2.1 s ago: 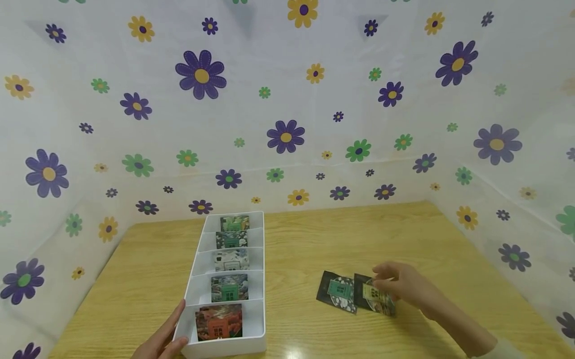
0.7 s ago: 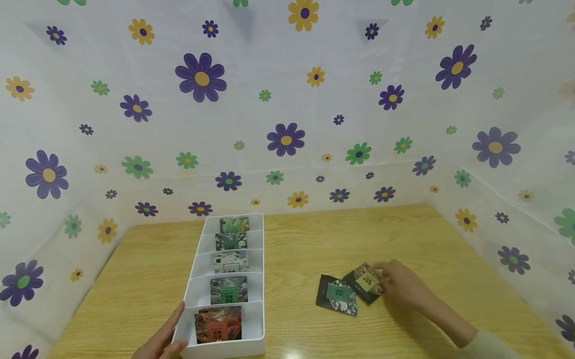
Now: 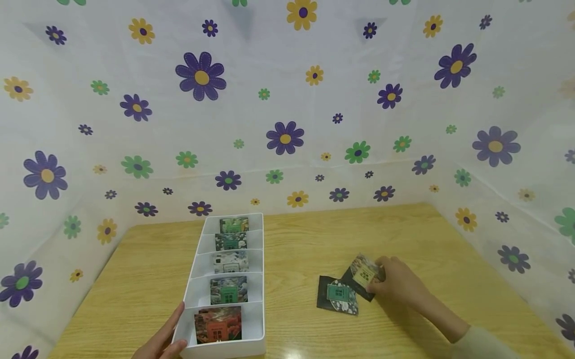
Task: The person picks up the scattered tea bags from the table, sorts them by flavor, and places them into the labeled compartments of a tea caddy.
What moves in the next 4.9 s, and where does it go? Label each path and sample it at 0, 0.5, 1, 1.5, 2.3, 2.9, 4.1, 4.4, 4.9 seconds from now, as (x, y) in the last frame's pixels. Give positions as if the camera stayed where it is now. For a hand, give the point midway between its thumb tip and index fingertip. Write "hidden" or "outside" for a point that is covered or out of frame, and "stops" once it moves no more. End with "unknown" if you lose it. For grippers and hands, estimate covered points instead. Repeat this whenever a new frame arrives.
black tea bag with yellow label: (362, 277) (360, 271) (363, 259) (351, 246) (301, 215) (263, 202) (234, 225) stops
right hand: (370, 273) (371, 262) (375, 248) (361, 231) (315, 201) (279, 189) (249, 212) stops

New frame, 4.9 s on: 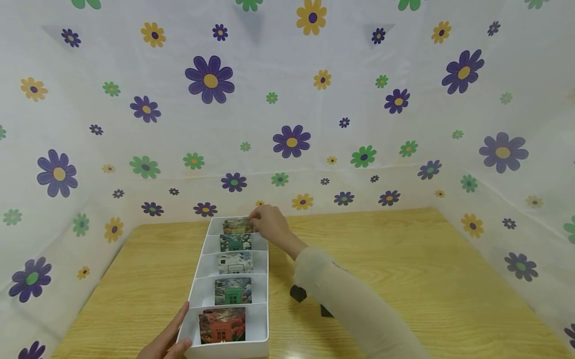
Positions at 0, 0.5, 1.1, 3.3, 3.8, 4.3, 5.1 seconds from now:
black tea bag with teal label: (327, 311) (327, 311) (327, 311) (343, 302) (344, 301) (343, 296) (344, 278)
right hand: (253, 218) (270, 208) (305, 217) (347, 291) (346, 292) (346, 289) (348, 263)

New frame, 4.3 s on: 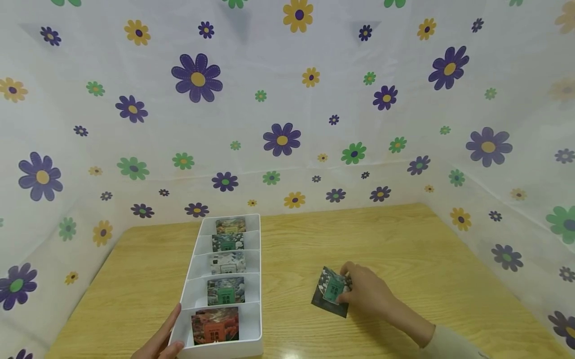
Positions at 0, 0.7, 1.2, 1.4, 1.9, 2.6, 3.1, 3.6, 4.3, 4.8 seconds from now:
black tea bag with teal label: (332, 292) (330, 274) (316, 245) (307, 235) (279, 218) (249, 215) (235, 227) (228, 238) (226, 243) (227, 243)
right hand: (339, 285) (340, 259) (328, 230) (319, 221) (293, 204) (263, 201) (249, 212) (241, 225) (239, 233) (241, 228)

